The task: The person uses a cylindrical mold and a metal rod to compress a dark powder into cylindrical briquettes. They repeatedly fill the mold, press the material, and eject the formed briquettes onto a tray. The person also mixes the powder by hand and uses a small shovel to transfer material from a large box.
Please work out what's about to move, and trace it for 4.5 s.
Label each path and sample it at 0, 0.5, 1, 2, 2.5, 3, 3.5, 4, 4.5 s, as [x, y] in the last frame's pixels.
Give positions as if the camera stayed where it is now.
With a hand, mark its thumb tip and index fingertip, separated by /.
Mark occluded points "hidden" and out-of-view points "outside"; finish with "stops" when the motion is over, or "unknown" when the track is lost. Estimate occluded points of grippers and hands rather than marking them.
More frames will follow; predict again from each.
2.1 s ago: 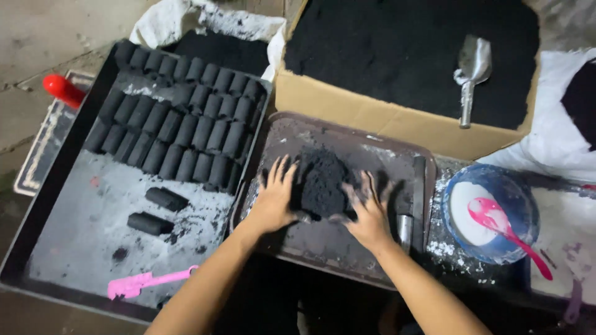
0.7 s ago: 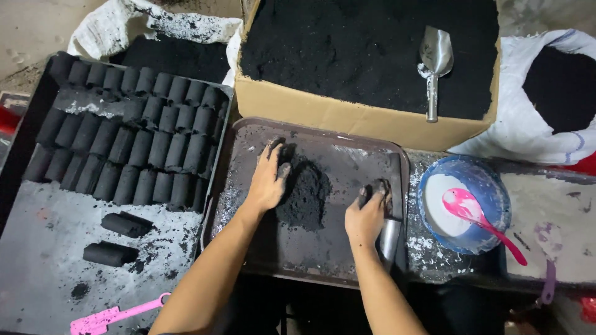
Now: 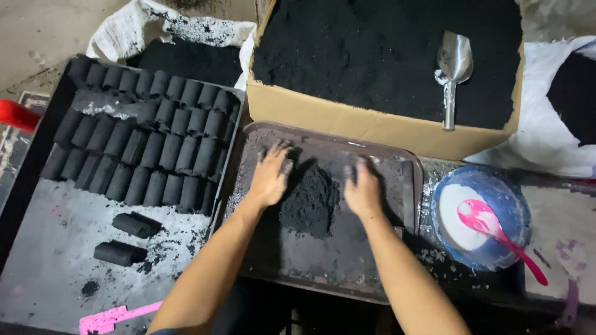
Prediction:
metal cylindrical mold: [398, 234] [398, 234] [398, 234] [398, 234] [406, 235] [398, 255] [386, 294] [367, 291] [364, 261]
left hand: [293, 160]/[296, 150] [285, 164]/[287, 144] [291, 188]/[292, 162] [297, 237]/[288, 178] [303, 251]/[292, 227] [351, 297]/[342, 265] [370, 310]/[369, 272] [371, 277]/[352, 263] [341, 269]/[338, 256]
right hand: [348, 172]/[356, 161] [317, 165]/[318, 152] [315, 196]/[314, 172] [327, 228]/[330, 190] [391, 249]/[396, 224] [393, 260]/[393, 239] [390, 283]/[388, 277] [379, 293]/[365, 263] [370, 262]/[368, 237]

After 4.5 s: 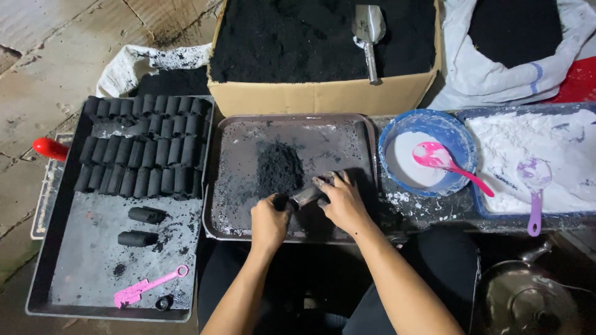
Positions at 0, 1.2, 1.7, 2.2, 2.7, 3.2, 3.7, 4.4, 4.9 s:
metal cylindrical mold: [305, 196] [332, 163] [330, 162] [330, 163] [329, 164] [328, 164] [327, 165] [309, 170] [313, 174]
small pile of dark powder: [279, 169] [282, 163] [280, 164] [278, 162] [276, 166] [272, 163] [267, 157] [253, 149] [264, 127]
left hand: [291, 208]/[290, 200] [275, 192]/[274, 164] [267, 186]/[268, 170] [263, 197]/[266, 169] [257, 190]/[260, 174] [256, 179]/[260, 171] [258, 167]/[261, 163] [267, 165]/[278, 150] [296, 163]/[309, 153]
right hand: [319, 202]/[317, 184] [323, 172]/[332, 160] [323, 174]/[330, 161] [324, 175]/[331, 161] [325, 176]/[331, 163] [327, 176]/[332, 165] [324, 176]/[330, 163] [308, 181]/[314, 171] [315, 181]/[316, 168]

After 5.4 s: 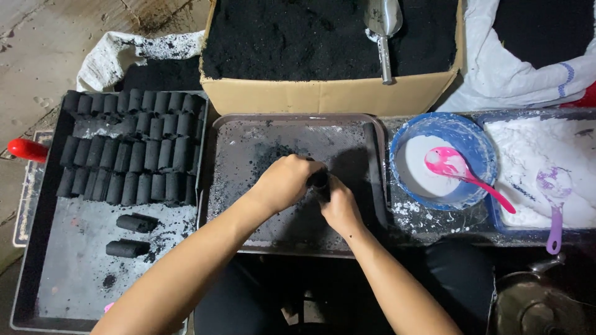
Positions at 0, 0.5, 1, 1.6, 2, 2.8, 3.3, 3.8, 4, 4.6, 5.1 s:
small pile of dark powder: [273, 158] [273, 158] [273, 158] [280, 170] [278, 170] [281, 171] [274, 157] [274, 157] [274, 157] [282, 169] [282, 170]
left hand: [305, 176]/[316, 173] [306, 172]/[312, 176] [289, 175]/[308, 154] [270, 192]/[273, 169] [262, 192]/[268, 171] [265, 183]/[276, 173] [285, 183]/[306, 169] [301, 185]/[320, 170] [300, 187]/[317, 168] [274, 180]/[268, 166] [272, 183]/[276, 167]
right hand: [321, 193]/[323, 176] [321, 192]/[323, 178] [318, 193]/[321, 176] [313, 193]/[321, 175] [311, 187]/[320, 168] [312, 189]/[320, 170] [314, 189]/[320, 172] [315, 189]/[319, 176] [315, 188]/[321, 173] [313, 187]/[319, 169] [311, 186]/[318, 169]

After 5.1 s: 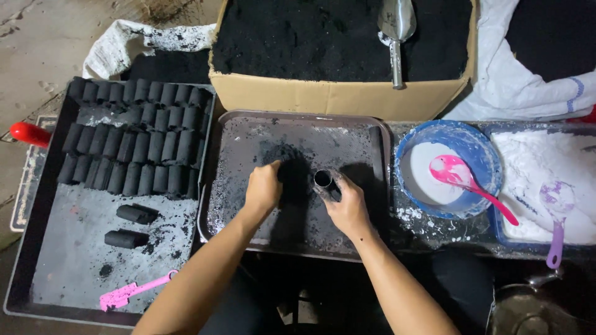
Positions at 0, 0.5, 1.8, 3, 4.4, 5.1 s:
small pile of dark powder: [286, 169] [282, 155] [286, 169] [281, 159] [285, 170] [286, 166]
left hand: [275, 182]/[279, 166] [296, 179]/[310, 160] [281, 193]/[290, 158] [298, 187]/[315, 165] [275, 215]/[274, 188] [287, 188]/[302, 170]

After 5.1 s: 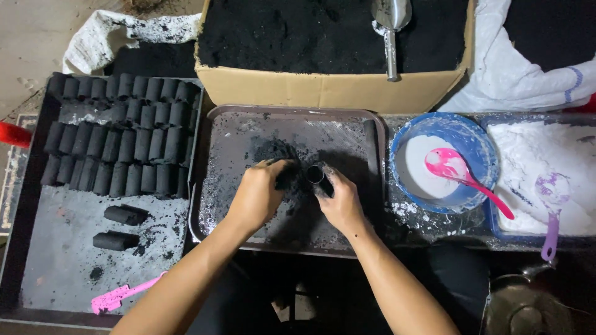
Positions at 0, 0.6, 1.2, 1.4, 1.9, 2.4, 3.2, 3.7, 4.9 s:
left hand: [280, 187]/[295, 168] [303, 184]/[315, 170] [293, 179]/[292, 153] [278, 171]/[286, 158] [266, 170]/[279, 156] [292, 175]/[307, 166] [299, 178]/[311, 170] [279, 200]/[287, 161] [294, 183]/[311, 165]

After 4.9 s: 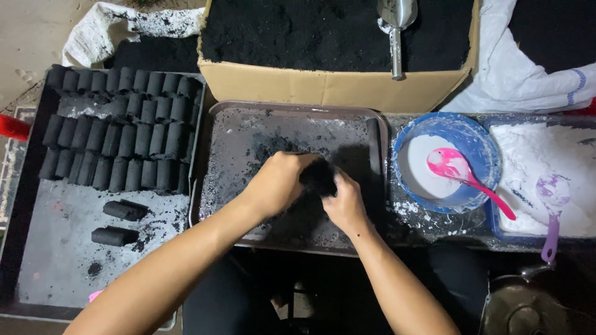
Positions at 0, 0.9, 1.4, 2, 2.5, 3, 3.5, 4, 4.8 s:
small pile of dark powder: [273, 156] [273, 156] [273, 156] [273, 156] [273, 156] [273, 156] [273, 156] [273, 156] [282, 174]
left hand: [297, 179]/[314, 162] [307, 178]/[313, 171] [322, 188]/[317, 160] [319, 192]/[314, 165] [316, 192]/[312, 168] [314, 193]/[309, 168] [316, 195]/[311, 169] [320, 193]/[314, 169] [297, 227]/[258, 196]
right hand: [318, 187]/[321, 169] [320, 185]/[322, 167] [320, 187]/[325, 172] [311, 177]/[318, 168] [325, 175]/[329, 168] [321, 173]/[324, 173] [325, 167]/[326, 172] [314, 196]/[320, 179] [310, 190]/[321, 177]

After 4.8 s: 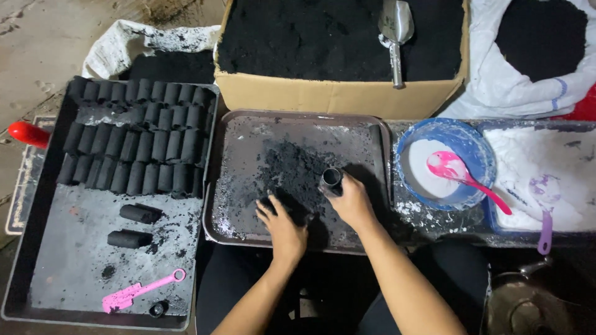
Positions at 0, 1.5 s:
left hand: [307, 226]/[270, 196] [318, 180]/[334, 165]

